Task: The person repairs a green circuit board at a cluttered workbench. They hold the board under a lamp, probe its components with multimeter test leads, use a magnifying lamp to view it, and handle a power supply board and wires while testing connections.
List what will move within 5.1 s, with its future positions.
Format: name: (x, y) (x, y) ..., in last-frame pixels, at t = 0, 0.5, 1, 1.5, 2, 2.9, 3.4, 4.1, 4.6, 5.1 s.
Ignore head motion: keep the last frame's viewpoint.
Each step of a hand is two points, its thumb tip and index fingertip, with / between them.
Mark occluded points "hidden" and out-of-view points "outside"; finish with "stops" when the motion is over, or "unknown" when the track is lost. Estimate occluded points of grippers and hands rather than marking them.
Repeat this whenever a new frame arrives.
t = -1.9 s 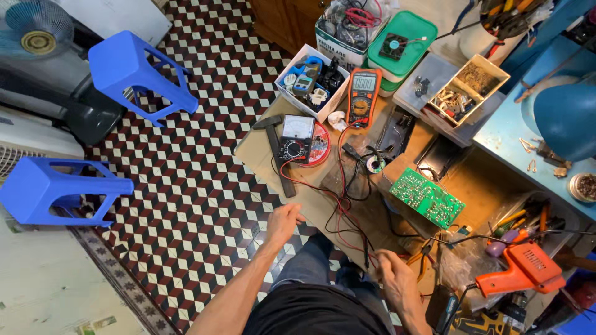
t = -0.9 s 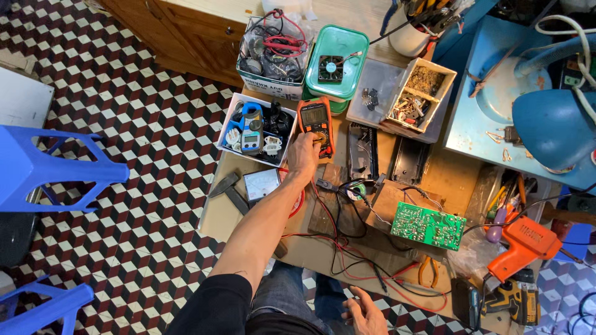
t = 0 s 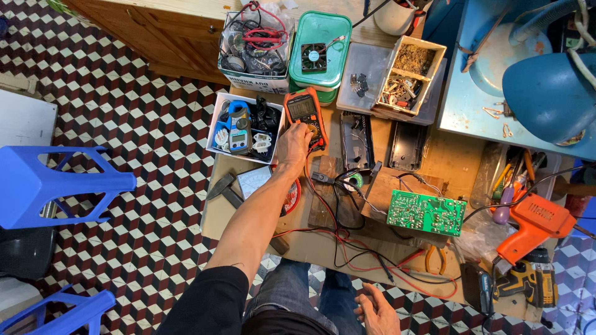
red-tipped test probe with red lead: (407, 261) (407, 261) (407, 261) (407, 261) (407, 261) (387, 267) (389, 294) outside outside outside
grey test probe with black lead: hidden hidden (425, 281) (425, 281) (425, 281) (425, 281) (415, 286) (539, 328) (464, 322) (453, 328)
left hand: (313, 132)/(307, 131) (312, 135)/(306, 135) (310, 149)/(305, 140) (344, 252)/(339, 253) (328, 235)/(332, 239) (378, 290)/(389, 273) (370, 303)/(375, 297) outside outside/(494, 320) outside/(481, 323)
right hand: (362, 294)/(364, 284) (362, 298)/(364, 288) (364, 305)/(364, 295) (367, 307)/(365, 296) (365, 304)/(364, 292) (407, 328)/(399, 321) (444, 307)/(436, 302) outside outside/(506, 324) (462, 325)/(479, 299)

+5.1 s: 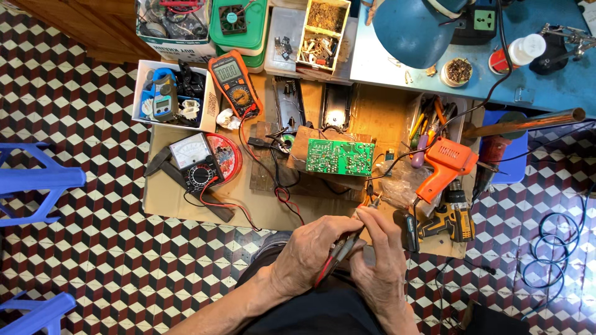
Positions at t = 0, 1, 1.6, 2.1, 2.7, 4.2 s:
red-tipped test probe with red lead: (339, 248) (326, 188) stops
grey test probe with black lead: (349, 244) (399, 199) (396, 195) stops
left hand: (355, 249)/(354, 224) (328, 191)/(330, 184) (336, 190)/(335, 182) stops
right hand: (360, 242)/(364, 212) (402, 198)/(397, 191) (391, 191)/(391, 185) stops

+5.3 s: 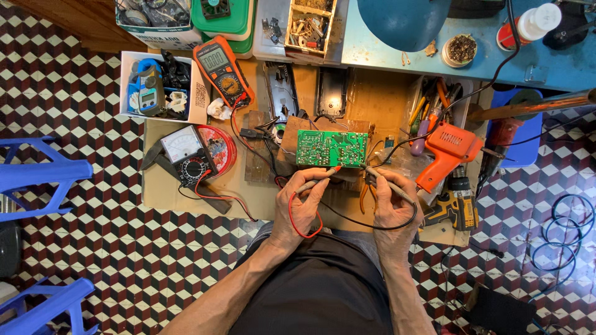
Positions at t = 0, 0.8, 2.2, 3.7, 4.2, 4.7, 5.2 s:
red-tipped test probe with red lead: (317, 181) (316, 180) (324, 181) (324, 170) (326, 178) (328, 180) (311, 203)
grey test probe with black lead: (390, 184) (391, 184) (389, 184) (381, 172) (386, 180) (387, 180) (397, 189)
left hand: (325, 183)/(326, 174) (324, 182)/(325, 173) (333, 185)/(333, 176) (331, 174)/(330, 162) (335, 183)/(335, 172) (334, 188)/(335, 175) (313, 213)/(315, 199)
right hand: (382, 182)/(384, 176) (383, 181)/(384, 176) (382, 182)/(382, 178) (374, 169)/(376, 164) (379, 177)/(380, 173) (378, 177)/(379, 171) (388, 187)/(392, 179)

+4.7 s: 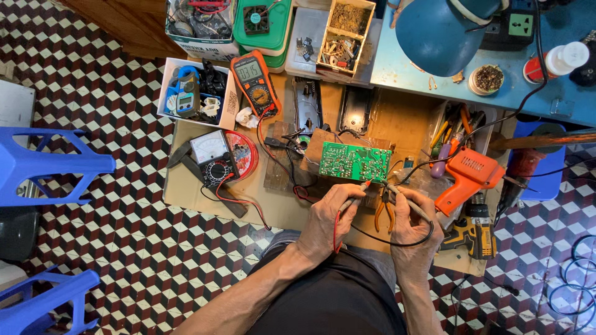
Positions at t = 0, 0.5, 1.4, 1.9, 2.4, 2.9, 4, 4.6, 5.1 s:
green circuit board with yellow component side: (355, 163) (355, 163) (355, 163) (355, 163) (354, 162) (355, 163) (357, 156) (358, 152) (360, 152)
red-tipped test probe with red lead: (354, 196) (336, 217) (260, 191) (258, 218) stops
grey test probe with black lead: (410, 203) (420, 212) (387, 224) (383, 233) stops
left hand: (357, 205)/(360, 192) (335, 228)/(339, 214) (270, 202)/(269, 187) (318, 183)/(319, 134) (316, 179)/(322, 139) (319, 180)/(322, 141) (324, 176)/(323, 137) (328, 172)/(326, 133) (332, 173)/(330, 130)
right hand: (402, 199)/(402, 193) (412, 209)/(416, 202) (383, 230)/(385, 220) (379, 235)/(381, 226) stops

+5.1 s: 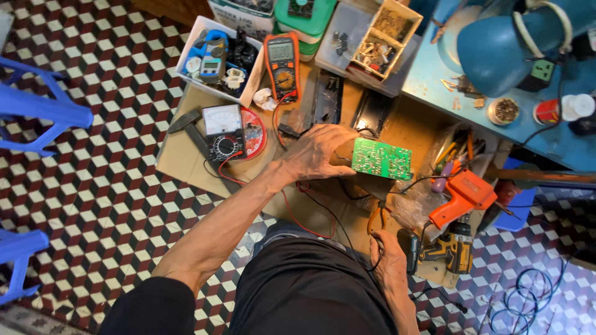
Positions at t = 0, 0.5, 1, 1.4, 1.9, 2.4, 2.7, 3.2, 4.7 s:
green circuit board with yellow component side: (382, 159) (386, 169) (385, 172) (380, 153) (369, 153) (361, 157) (358, 160) stops
grey test probe with black lead: (377, 242) (382, 249) (386, 250) (388, 247) (386, 247) (383, 245) (381, 248) (378, 244) (388, 208)
left hand: (351, 175)/(358, 133) (351, 182)/(354, 144) (349, 185)/(342, 154) (343, 168)/(339, 174) (334, 166)/(337, 176) (326, 176)/(350, 193) (331, 188)/(347, 200) (330, 217)/(326, 208) (350, 203)/(356, 210)
right hand: (374, 240)/(375, 231) (374, 244)/(376, 237) (375, 245)/(379, 237) (376, 245)/(379, 237) (374, 243)/(378, 236) (374, 242)/(376, 236) (373, 246)/(375, 238) (370, 243)/(373, 233) (389, 225)/(394, 202)

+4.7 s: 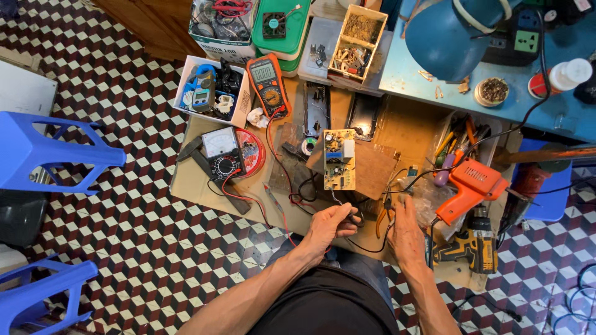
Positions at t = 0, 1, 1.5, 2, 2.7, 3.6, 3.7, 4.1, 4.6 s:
grey test probe with black lead: (389, 207) (358, 218) (350, 225) (350, 225) hidden hidden hidden hidden hidden
black power cord with plug: (291, 149) (291, 149) (291, 149) (296, 157) (256, 207) (264, 206) (265, 207) (275, 215) (304, 234)
left hand: (346, 205)/(356, 212) (350, 213)/(353, 222) (299, 168)/(300, 173) (305, 152)/(303, 160) (303, 210)/(294, 199) (305, 200)/(300, 191) (305, 199)/(298, 192) (296, 201)/(286, 191) (313, 218)/(304, 206)
right hand: (398, 225)/(400, 201) (353, 229)/(352, 208) (372, 263)/(378, 251) (368, 317)/(372, 309) (360, 273)/(366, 259) (366, 268)/(372, 253) (366, 269)/(372, 255) (369, 267)/(375, 255) (376, 251)/(379, 239)

